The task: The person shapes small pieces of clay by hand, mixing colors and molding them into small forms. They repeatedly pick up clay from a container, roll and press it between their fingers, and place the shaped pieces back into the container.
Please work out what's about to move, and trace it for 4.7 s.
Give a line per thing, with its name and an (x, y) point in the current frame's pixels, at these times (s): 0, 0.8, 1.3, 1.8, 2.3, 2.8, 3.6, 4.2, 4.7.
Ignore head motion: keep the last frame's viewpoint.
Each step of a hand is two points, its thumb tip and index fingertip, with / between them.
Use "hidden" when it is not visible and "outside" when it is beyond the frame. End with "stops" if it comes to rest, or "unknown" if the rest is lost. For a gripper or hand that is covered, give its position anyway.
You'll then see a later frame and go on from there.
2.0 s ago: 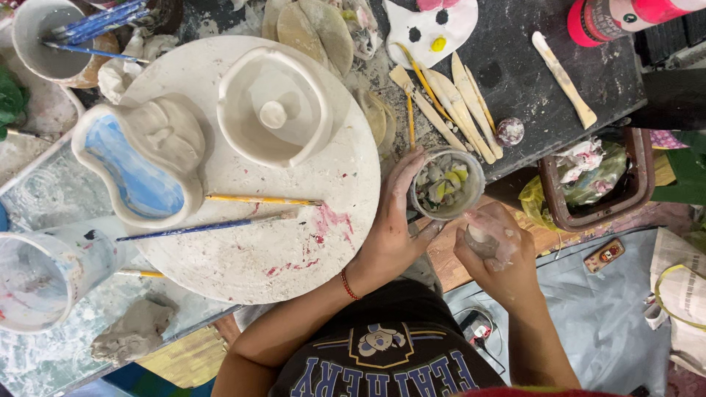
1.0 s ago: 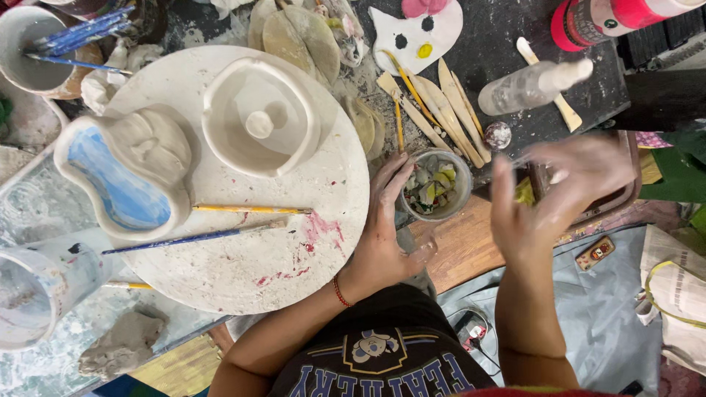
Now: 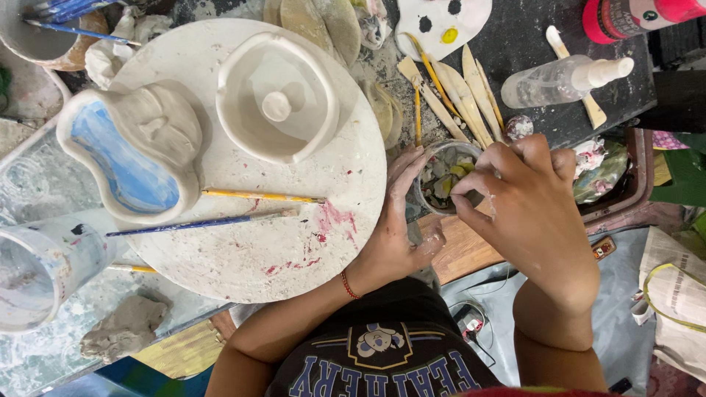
left hand: (437, 228)/(419, 156) (430, 224)/(417, 157) (431, 222)/(430, 163) (434, 227)/(445, 183) (434, 228)/(441, 178) (434, 228)/(439, 180) (427, 197)/(432, 163) (439, 190)/(443, 173) (470, 196)/(464, 172)
right hand: (457, 205)/(463, 199) (455, 207)/(463, 199) (463, 198)/(467, 190) (464, 188)/(466, 178) (462, 186)/(468, 176) (467, 182)/(476, 179) (471, 195)/(478, 189) (470, 196)/(478, 188) (484, 193)/(493, 192)

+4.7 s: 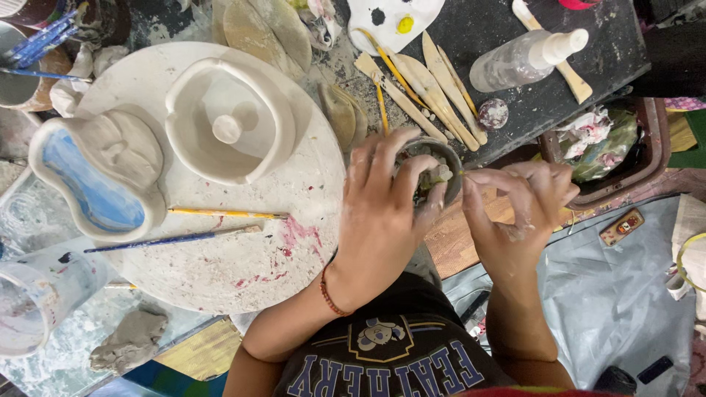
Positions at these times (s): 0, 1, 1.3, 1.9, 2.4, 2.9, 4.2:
small yellow and gray clay piece: (441, 174) (442, 206) (445, 205) (443, 202) (440, 207) (445, 208) (441, 179)
left hand: (442, 188)/(430, 164) (430, 219)/(428, 195) (435, 219)/(429, 196) (438, 220)/(435, 186) (431, 219)/(425, 197) (438, 223)/(435, 202) (435, 191)/(434, 168)
right hand: (464, 181)/(471, 179) (453, 215)/(459, 205) (455, 210)/(463, 208) (452, 211)/(465, 208) (451, 220)/(458, 209) (455, 210)/(462, 208) (502, 205)/(518, 214)

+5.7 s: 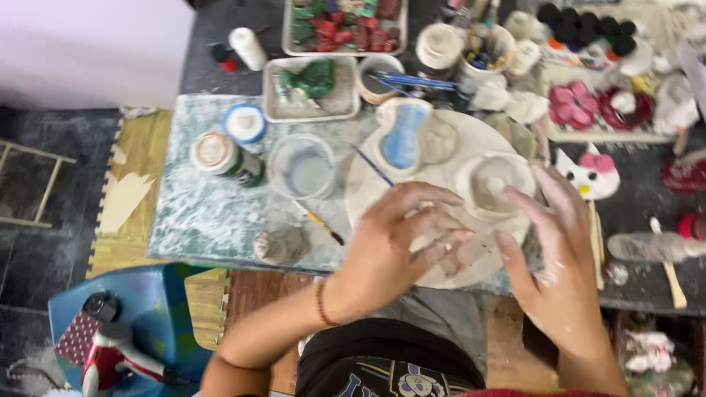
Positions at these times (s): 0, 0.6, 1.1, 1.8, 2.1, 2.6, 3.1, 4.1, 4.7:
round dark green clay figure: hidden hidden hidden hidden hidden hidden hidden outside (492, 171)
left hand: (461, 245)/(457, 227) (251, 56)/(253, 53) (290, 36)/(295, 37) outside outside outside (268, 6)/outside outside (480, 190)/(494, 189)
right hand: (499, 231)/(511, 190) (355, 50)/(356, 28) (361, 34)/(363, 8) outside outside outside outside (296, 0)/outside (539, 179)/(526, 153)

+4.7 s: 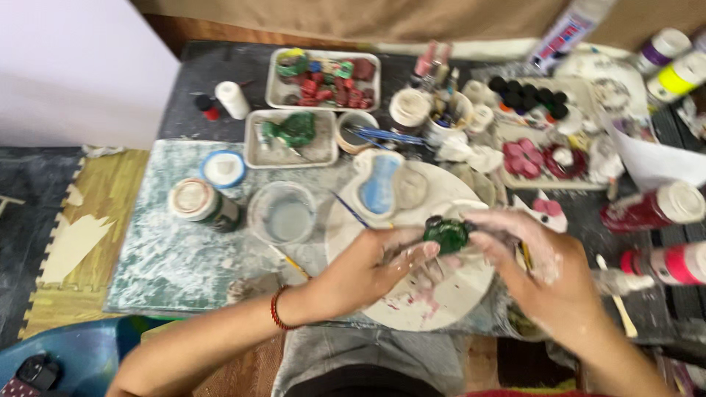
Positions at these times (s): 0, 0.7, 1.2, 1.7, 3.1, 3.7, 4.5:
round dark green clay figure: (446, 235) (515, 307) (512, 304) (505, 289) (480, 273) stops
left hand: (435, 254)/(447, 251) (524, 309)/(520, 302) (526, 306)/(520, 307) (517, 299)/(506, 281) (540, 338)/(555, 307) (532, 329)/(559, 308) (536, 332)/(548, 320)
right hand: (486, 244)/(475, 219) (535, 317)/(524, 319) (543, 323)/(522, 316) (556, 322)/(529, 316) (540, 333)/(559, 327) (532, 329)/(551, 326) (544, 342)/(550, 337)

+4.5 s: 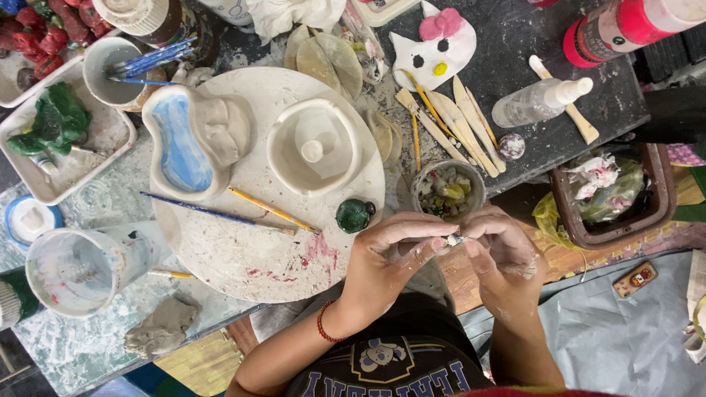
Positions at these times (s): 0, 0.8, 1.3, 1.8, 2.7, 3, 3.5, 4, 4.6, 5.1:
flat dark gray and white clay fragment: (455, 238) (456, 237) (459, 234) (464, 235) (472, 244) (472, 250) (478, 247) (482, 252) hidden hidden
left hand: (441, 248)/(448, 227) (447, 247)/(449, 227) (444, 244)/(449, 226) (447, 242)/(453, 224) (456, 249)/(461, 235) (457, 250)/(470, 244) (463, 254)/(467, 238) (460, 253)/(476, 245) (553, 250)/(565, 245) (565, 267)/(568, 251)
right hand: (462, 242)/(468, 233) (467, 237)/(477, 233) (465, 245)/(472, 232) (465, 241)/(478, 239) (476, 249)/(488, 244) (483, 252)/(484, 244) (481, 252)/(487, 245) (503, 252)/(485, 244) (589, 233)/(583, 234) (583, 256)/(589, 242)

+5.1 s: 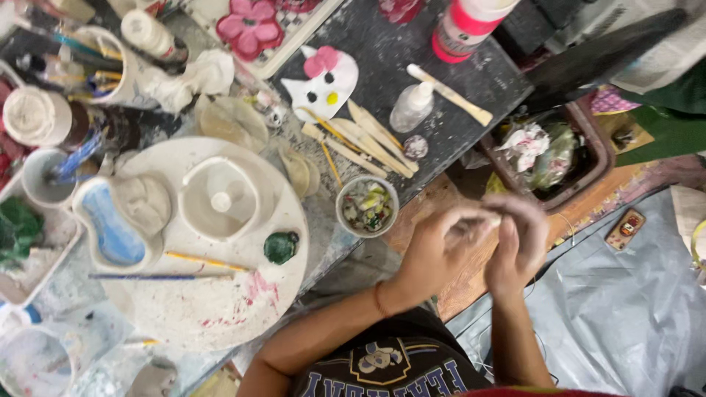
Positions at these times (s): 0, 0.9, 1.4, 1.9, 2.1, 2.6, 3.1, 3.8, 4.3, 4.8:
round dark green clay figure: (280, 247) (278, 245) (326, 249) (337, 251) (332, 247) (280, 242) (269, 244) stops
small black and white clay knob: (293, 237) (287, 234) (321, 237) (354, 240) (359, 236) (354, 224) (366, 255) (369, 247) (368, 242) hidden
left hand: (484, 230)/(486, 215) (290, 260)/(267, 234) (334, 269)/(300, 234) (332, 260)/(329, 238) (325, 257)/(320, 230) (280, 253)/(265, 229) (361, 270)/(341, 248) (361, 259)/(352, 246) (358, 253)/(356, 234) (356, 249)/(348, 232)
right hand: (504, 215)/(505, 200) (331, 239)/(318, 216) (342, 237)/(344, 229) (359, 228)/(357, 231) (362, 227)/(358, 234) (357, 212)/(346, 226) (379, 250)/(371, 241) (379, 246)/(380, 244) (375, 246)/(380, 236) (367, 240)/(366, 234)

